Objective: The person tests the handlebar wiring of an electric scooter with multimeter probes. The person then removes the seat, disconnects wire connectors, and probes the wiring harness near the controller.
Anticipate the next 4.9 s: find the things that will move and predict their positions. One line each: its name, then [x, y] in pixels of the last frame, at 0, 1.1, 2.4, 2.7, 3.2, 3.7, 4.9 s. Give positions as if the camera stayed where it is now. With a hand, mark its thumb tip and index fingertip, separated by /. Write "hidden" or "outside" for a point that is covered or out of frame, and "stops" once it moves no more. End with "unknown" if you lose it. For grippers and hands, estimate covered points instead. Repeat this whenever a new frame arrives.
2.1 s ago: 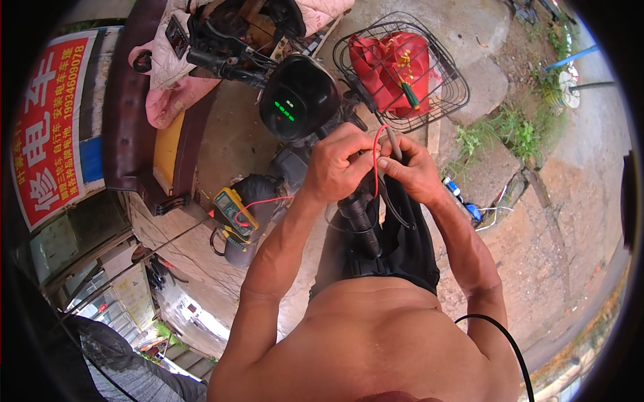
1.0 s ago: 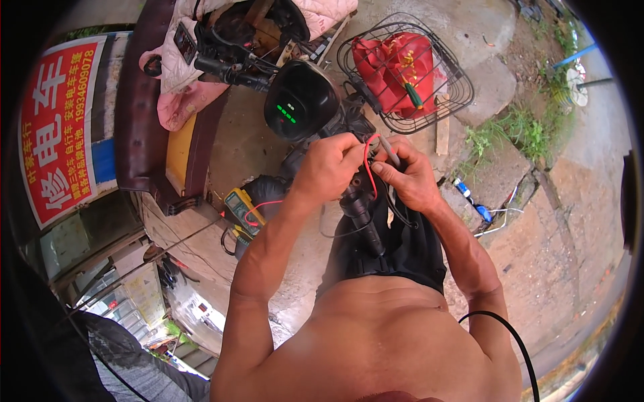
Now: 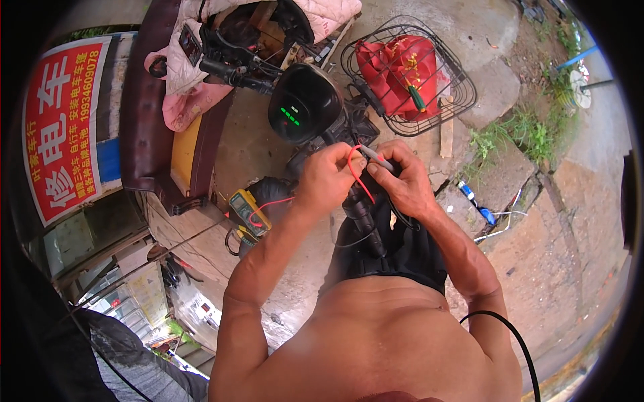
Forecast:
red-tipped multimeter probe: [375, 157] [373, 161] [394, 161] [402, 158] [429, 170] [430, 192] [434, 188]
grey multimeter probe with black lead: hidden hidden hidden hidden [342, 197] [337, 213] [342, 212]
left hand: [363, 162]/[357, 168] [361, 164]/[356, 169] [356, 154]/[358, 149] [348, 157]/[350, 151] [348, 156]/[349, 150] [349, 154]/[349, 148] [343, 149]/[345, 143]
right hand: [373, 168]/[377, 164] [376, 170]/[371, 162] [386, 172]/[380, 166] [392, 171]/[385, 163] [419, 176]/[413, 167] [419, 202]/[419, 185] [431, 205]/[421, 187]

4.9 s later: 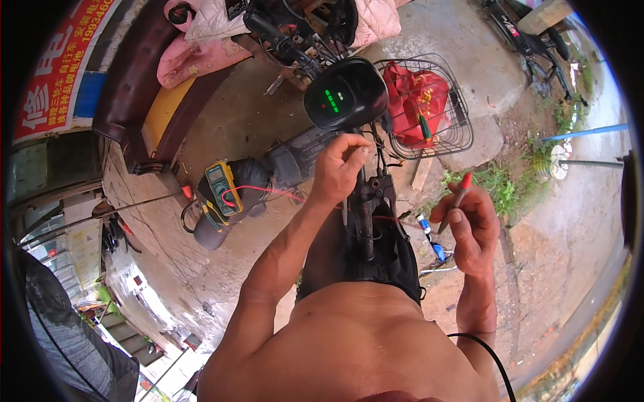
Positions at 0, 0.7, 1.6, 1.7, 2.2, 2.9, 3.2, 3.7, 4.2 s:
red-tipped multimeter probe: [456, 201] [374, 196] [415, 200] [421, 199] [419, 199] [405, 147] [395, 144] [394, 137] [397, 137]
grey multimeter probe with black lead: [345, 208] [351, 209] [361, 191] [360, 196] [361, 199] hidden hidden hidden hidden
left hand: [364, 149]/[367, 145] [351, 146]/[348, 131] [367, 156]/[370, 148] [380, 156]/[380, 140] [385, 152]/[385, 136] [368, 160]/[373, 148] [369, 159]/[375, 147] [373, 161]/[378, 148] [381, 160]/[383, 150]
right hand: [452, 214]/[445, 198] [363, 202]/[368, 190] [409, 192]/[394, 183] [428, 192]/[405, 185] [425, 196]/[406, 192] [404, 151]/[407, 145] [393, 146]/[398, 140] [390, 144]/[387, 133] [400, 145]/[395, 135]

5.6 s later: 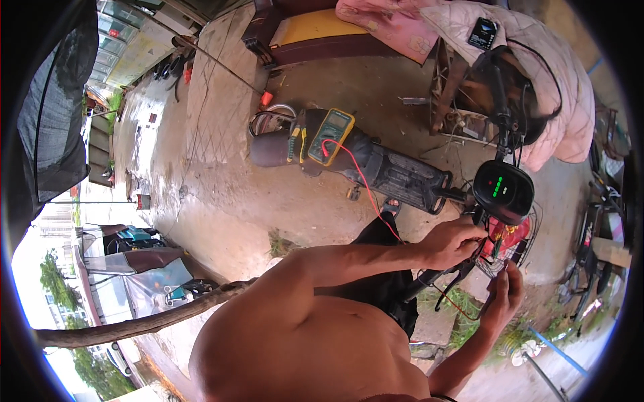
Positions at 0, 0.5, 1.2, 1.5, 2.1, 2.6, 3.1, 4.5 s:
red-tipped multimeter probe: [495, 284] [448, 292] hidden hidden hidden hidden hidden hidden
grey multimeter probe with black lead: hidden [415, 263] [428, 256] [430, 260] [420, 257] [431, 266] [440, 285] [444, 290]
black oblong seat cushion: [274, 149] [274, 149] [274, 149] [277, 147] [274, 148] [274, 148] [274, 148] [223, 175]
green and yellow pliers: [297, 139] [297, 139] [297, 139] [297, 139] [299, 141] [256, 121] [270, 126] [269, 130]
left hand: [472, 243]/[483, 234] [416, 241]/[428, 228] [278, 160]/[278, 157] [271, 139]/[268, 135] [296, 144]/[295, 140] [256, 122]/[258, 119] [267, 126]/[270, 120] [212, 169]/[211, 170]
right hand: [504, 273]/[506, 262] [451, 288]/[452, 281] [441, 260]/[448, 257] [445, 263]/[451, 261] [439, 262]/[445, 259] [449, 270]/[454, 269] [468, 281]/[472, 280] [471, 284]/[475, 282]

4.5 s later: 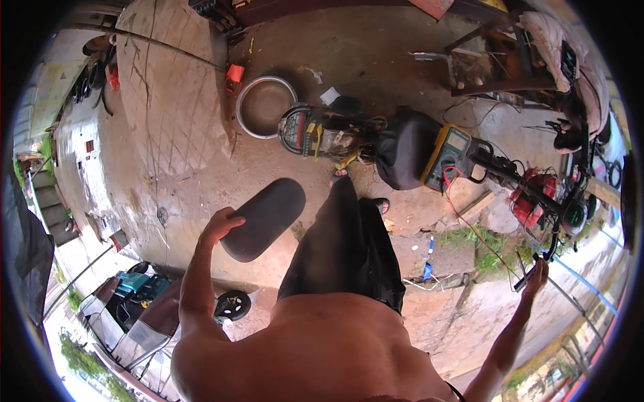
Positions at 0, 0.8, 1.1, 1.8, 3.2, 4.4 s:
black oblong seat cushion: [264, 219] [254, 192] [211, 82] hidden hidden hidden
left hand: [243, 218]/[239, 218] [249, 194]/[240, 191] [192, 88]/[197, 91] [356, 159]/[355, 153] [361, 158]/[363, 161] [352, 147]/[357, 151]

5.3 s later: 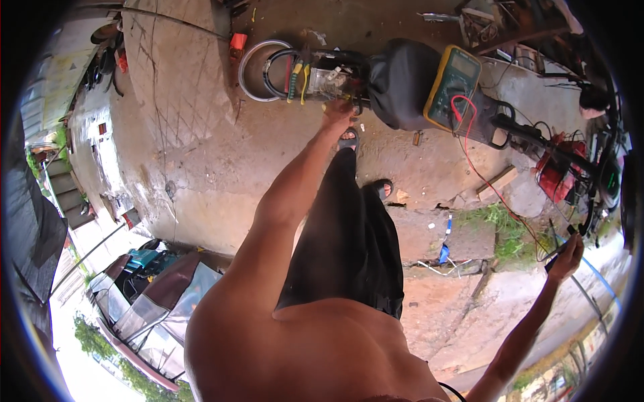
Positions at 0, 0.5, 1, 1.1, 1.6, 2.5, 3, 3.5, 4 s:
red-tipped multimeter probe: hidden [519, 254] [422, 186] [401, 170] [382, 120] [377, 130] [381, 130] [386, 124] [384, 124]
left hand: [347, 105]/[344, 100] [355, 99]/[355, 102] [360, 104]/[358, 106] [360, 105]/[358, 107] [354, 102]/[359, 106] [357, 101]/[360, 108] [359, 100]/[362, 106] [346, 115]/[348, 110] [352, 96]/[357, 93]
right hand: [574, 234]/[574, 229] [530, 260]/[534, 250] [408, 183]/[409, 178] [387, 170]/[389, 160] [368, 114]/[368, 110] [372, 108]/[369, 108] stops

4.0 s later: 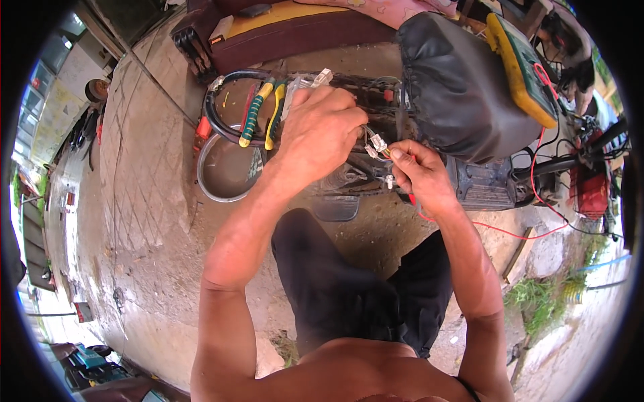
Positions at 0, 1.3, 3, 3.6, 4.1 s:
red-tipped multimeter probe: [414, 183] [409, 188] [407, 185] [409, 183] [399, 165]
left hand: [353, 128]/[362, 120] [350, 134]/[355, 134] [352, 137]/[359, 137] [360, 139]/[367, 127] [359, 143]/[361, 135]
right hand: [394, 151]/[386, 155] [390, 145]/[383, 143] [390, 146]/[382, 145] [387, 146]/[380, 148] [372, 153]/[371, 147]

